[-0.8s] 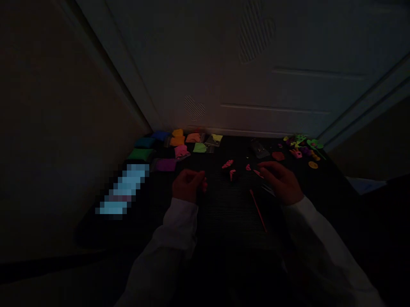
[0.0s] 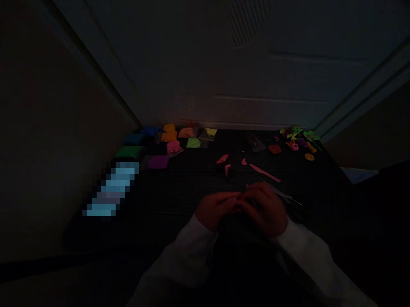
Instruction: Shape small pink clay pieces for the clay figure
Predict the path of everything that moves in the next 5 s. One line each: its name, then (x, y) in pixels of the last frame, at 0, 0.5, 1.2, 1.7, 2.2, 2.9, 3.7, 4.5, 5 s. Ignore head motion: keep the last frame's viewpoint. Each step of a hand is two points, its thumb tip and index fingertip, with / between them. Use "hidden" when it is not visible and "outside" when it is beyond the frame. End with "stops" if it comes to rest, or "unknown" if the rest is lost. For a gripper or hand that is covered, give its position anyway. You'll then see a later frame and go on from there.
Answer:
thin pink sculpting stick: (248, 187) (256, 186) (266, 185) (262, 185) stops
tiny pink clay piece: (238, 201) (224, 191) (223, 188) (223, 189) (222, 190) (221, 191) hidden hidden (236, 196)
left hand: (238, 199)/(240, 195) (219, 186)/(218, 183) (221, 189)/(219, 185) (218, 186)/(211, 189) (220, 191)/(218, 186) (215, 188)/(211, 188) (216, 185)/(219, 189) (227, 193)/(224, 194) (220, 181)/(215, 180)
right hand: (242, 201)/(241, 197) (259, 199)/(252, 193) (268, 200)/(263, 189) (218, 199)/(218, 191) (224, 195)/(219, 190) (227, 195)/(224, 186) (242, 175)/(238, 168) (236, 187)/(232, 185) (237, 196)/(238, 193)

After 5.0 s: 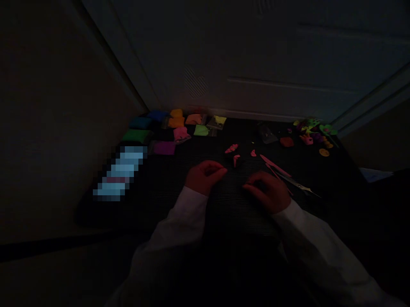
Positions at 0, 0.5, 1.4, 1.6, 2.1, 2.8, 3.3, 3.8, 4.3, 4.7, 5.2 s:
small pink clay lump: (253, 153) (253, 153) (253, 153) (248, 156) (233, 169) (233, 172) (234, 173) (230, 166) (233, 169) (198, 144) (200, 148)
tiny pink clay roll: hidden hidden hidden hidden hidden hidden hidden hidden hidden (250, 157) (244, 167)
left hand: (228, 171)/(224, 169) (213, 156)/(214, 155) (212, 153)/(212, 149) (212, 153)/(213, 149) (236, 172)/(239, 170) (235, 174)/(237, 174) (235, 175)/(234, 175) (229, 167)/(228, 166) (234, 171)/(232, 171) (200, 146)/(198, 146) (200, 150)/(200, 150)
right hand: (245, 187)/(246, 184) (238, 192)/(238, 191) (255, 157)/(255, 153) (253, 151)/(254, 152) (238, 174)/(234, 169) (239, 176)/(232, 170) (238, 179)/(235, 178) (251, 165)/(246, 154) (248, 167)/(244, 165) (260, 158)/(248, 156) (249, 168)/(245, 165)

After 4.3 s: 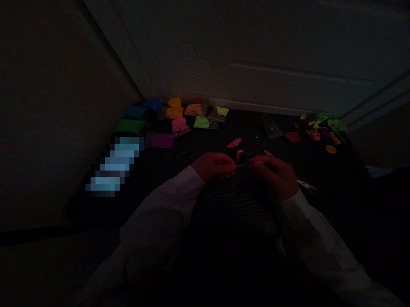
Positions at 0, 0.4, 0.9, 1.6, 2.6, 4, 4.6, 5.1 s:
small pink clay lump: (236, 166) (198, 137) (200, 141) (199, 141) hidden hidden (196, 144) (196, 144)
tiny pink clay roll: hidden (255, 154) (248, 164) (254, 163) (254, 180) (260, 184) stops
left hand: (237, 167)/(235, 167) (200, 139)/(199, 140) (201, 144)/(200, 144) (200, 142)/(200, 139) (197, 145)/(199, 138) (205, 147)/(205, 141) (240, 192)/(239, 188) (227, 182)/(234, 178)
right hand: (253, 164)/(248, 162) (266, 155)/(253, 151) (254, 165)/(250, 161) (256, 163)/(254, 159) (255, 179)/(254, 175) (263, 188)/(264, 181) (264, 190)/(261, 183) (242, 211)/(239, 189)

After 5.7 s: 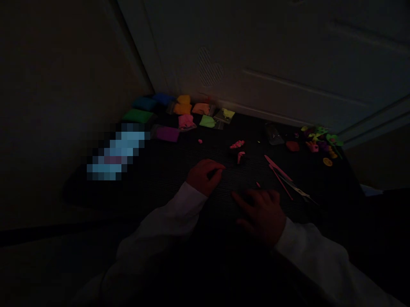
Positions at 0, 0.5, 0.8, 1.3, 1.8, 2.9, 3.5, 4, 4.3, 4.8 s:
left hand: (221, 170)/(225, 169) (221, 171)/(225, 168) (221, 170)/(225, 169) (225, 175)/(228, 172) (224, 173)/(227, 172) (224, 173)/(227, 172) (223, 172)/(226, 170) (209, 160)/(211, 157) (206, 158)/(208, 156) (204, 157)/(206, 155)
right hand: (238, 218)/(234, 193) (238, 220)/(233, 194) (238, 222)/(232, 195) (250, 192)/(246, 181) (240, 205)/(234, 189) (237, 195)/(239, 193) (234, 216)/(229, 191) (232, 219)/(229, 192) (231, 219)/(229, 192) (232, 216)/(232, 188)

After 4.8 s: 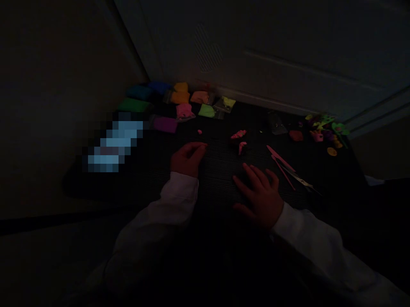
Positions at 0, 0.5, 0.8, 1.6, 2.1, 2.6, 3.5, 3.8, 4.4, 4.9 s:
right hand: (234, 206)/(233, 179) (237, 202)/(234, 177) (236, 203)/(234, 177) (235, 204)/(232, 177) (237, 196)/(237, 171) (240, 181)/(242, 179) (235, 203)/(235, 178) (234, 206)/(234, 179) (231, 206)/(231, 179) (229, 204)/(230, 178)

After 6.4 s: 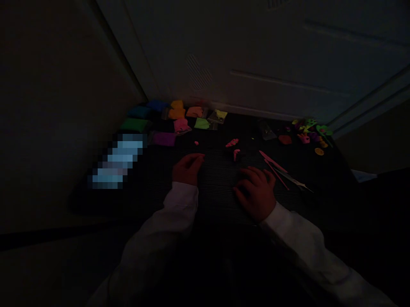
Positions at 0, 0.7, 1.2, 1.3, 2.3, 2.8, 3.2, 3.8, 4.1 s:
right hand: (236, 189)/(237, 187) (233, 207)/(229, 183) (233, 207)/(229, 183) unknown

